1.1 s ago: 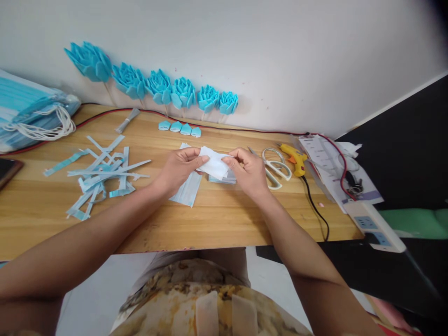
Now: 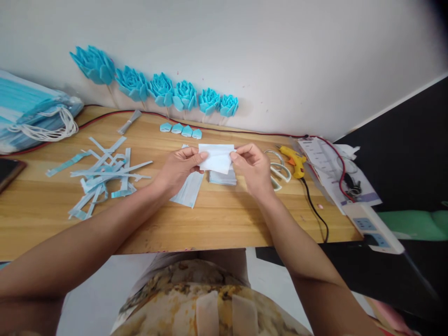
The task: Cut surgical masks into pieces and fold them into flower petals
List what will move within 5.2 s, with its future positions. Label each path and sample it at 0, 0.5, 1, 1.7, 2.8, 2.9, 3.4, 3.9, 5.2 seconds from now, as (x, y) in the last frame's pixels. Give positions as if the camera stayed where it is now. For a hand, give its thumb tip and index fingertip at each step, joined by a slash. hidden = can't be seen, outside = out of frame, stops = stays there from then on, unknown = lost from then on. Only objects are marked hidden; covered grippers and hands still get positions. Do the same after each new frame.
small pale blue cut mask pieces: (216, 158) (215, 155) (212, 168) (215, 160) (215, 172) (215, 171) (250, 142) (243, 165) (222, 174)
left hand: (213, 155)/(203, 162) (212, 153)/(204, 158) (209, 152)/(209, 157) (206, 156)/(213, 155) (219, 165)/(216, 169) (222, 169)/(217, 173) (220, 172)/(223, 174) (220, 207)/(223, 199) (221, 200)/(221, 195)
right hand: (230, 154)/(234, 157) (233, 151)/(236, 154) (226, 160)/(229, 161) (230, 153)/(232, 155) (219, 161)/(221, 168) (218, 162)/(220, 169) (264, 132)/(260, 140) (240, 154)/(240, 158) (230, 163)/(227, 165)

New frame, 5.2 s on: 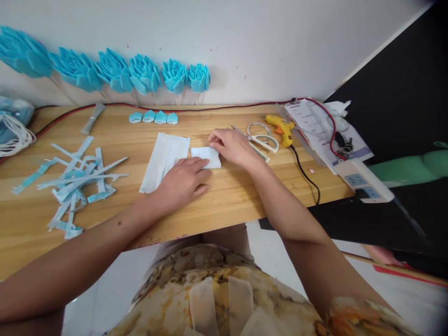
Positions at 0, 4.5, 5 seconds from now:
trimmed pleated surgical mask sheet: (165, 161) (167, 129) (173, 107)
right hand: (212, 144)/(209, 146) (194, 120)/(201, 125) (202, 98)/(206, 101)

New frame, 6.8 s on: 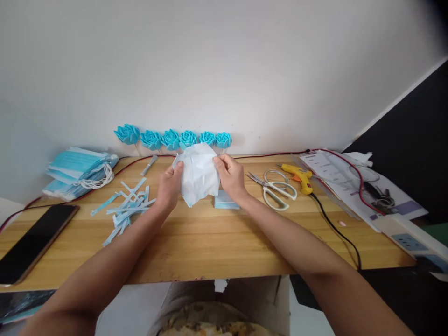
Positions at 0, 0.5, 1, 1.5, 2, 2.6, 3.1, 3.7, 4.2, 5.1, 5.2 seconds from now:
trimmed pleated surgical mask sheet: (199, 173) (198, 176) (199, 180) (215, 164) (200, 156) (208, 164) (210, 157) (219, 182) (204, 165) (217, 195) (216, 202)
left hand: (186, 159)/(188, 169) (188, 164)/(191, 170) (185, 162)/(187, 175) (192, 172)/(204, 172) (190, 166)/(189, 168) (192, 171)/(195, 176) (203, 177)/(199, 164) (209, 198)/(208, 198) (183, 162)/(185, 164) (199, 172)/(198, 179) (204, 177)/(202, 181)
right hand: (215, 157)/(217, 168) (210, 159)/(210, 165) (210, 157)/(224, 172) (233, 137)/(237, 158) (213, 153)/(213, 168) (216, 155)/(225, 167) (223, 148)/(226, 158) (224, 159)/(221, 154) (224, 146)/(235, 157) (218, 158)/(216, 163) (206, 176)/(209, 181)

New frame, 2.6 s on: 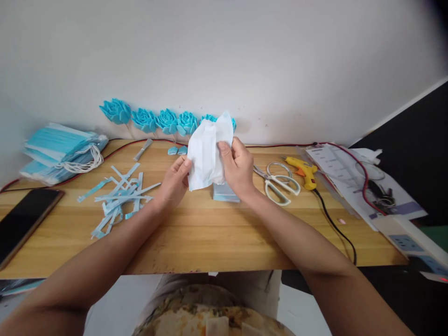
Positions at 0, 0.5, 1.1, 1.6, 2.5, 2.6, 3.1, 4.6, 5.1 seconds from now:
trimmed pleated surgical mask sheet: (209, 152) (212, 144) (220, 173) (205, 153) (217, 187) (216, 195) (213, 169) (200, 153) (207, 158)
left hand: (191, 159)/(194, 165) (203, 167)/(198, 151) (208, 190)/(207, 190) (180, 148)/(183, 151) (199, 160)/(196, 169) (204, 167)/(201, 171) (200, 164)/(202, 164) (173, 140)/(189, 139) (205, 171)/(207, 163)
right hand: (220, 141)/(228, 157) (229, 133)/(230, 146) (229, 147)/(224, 141) (229, 132)/(240, 146) (222, 145)/(218, 151) (206, 166)/(209, 171) (217, 141)/(220, 149) (211, 144)/(223, 159) (222, 133)/(237, 153)

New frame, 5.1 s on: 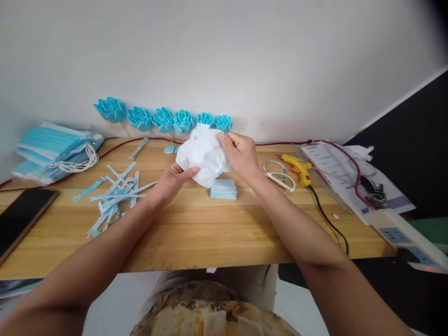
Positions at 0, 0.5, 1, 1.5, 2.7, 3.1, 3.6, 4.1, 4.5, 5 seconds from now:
trimmed pleated surgical mask sheet: (203, 156) (201, 146) (199, 148) (202, 157) (200, 169) (206, 178) (201, 151) (195, 148) (196, 151) (202, 149)
left hand: (201, 168)/(203, 161) (198, 163)/(195, 152) (209, 174)/(205, 173) (212, 185)/(207, 187) (193, 156)/(191, 165) (205, 170)/(198, 176) (173, 145)/(170, 155) (163, 141)/(160, 144) (169, 140)/(170, 145) (190, 154)/(181, 169)
right hand: (217, 131)/(233, 150) (224, 124)/(230, 149) (213, 136)/(227, 152) (213, 138)/(227, 151) (211, 135)/(224, 153) (203, 152)/(211, 162) (217, 133)/(227, 144) (220, 132)/(233, 147) (223, 129)/(237, 145) (224, 129)/(238, 144)

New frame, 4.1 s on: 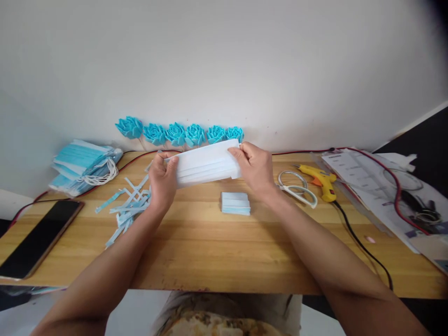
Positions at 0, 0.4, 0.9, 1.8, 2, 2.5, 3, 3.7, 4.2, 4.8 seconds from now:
trimmed pleated surgical mask sheet: (206, 163) (207, 166) (213, 165) (211, 162) (212, 154) (220, 172) (219, 205) (205, 184) (207, 180) (204, 180)
left hand: (174, 157)/(173, 160) (180, 157)/(181, 160) (201, 170)/(192, 184) (189, 164)/(183, 179) (186, 162)/(184, 175) (151, 144)/(172, 141) (208, 178)/(204, 187) (204, 174)/(206, 173) (191, 164)/(199, 175) (180, 157)/(196, 162)
right hand: (231, 147)/(245, 162) (234, 144)/(249, 161) (236, 144)/(250, 159) (239, 142)/(252, 159) (250, 135)/(262, 154) (222, 162)/(237, 169) (219, 152)/(212, 163) (217, 155)/(219, 173) (219, 156)/(234, 172) (225, 150)/(216, 163)

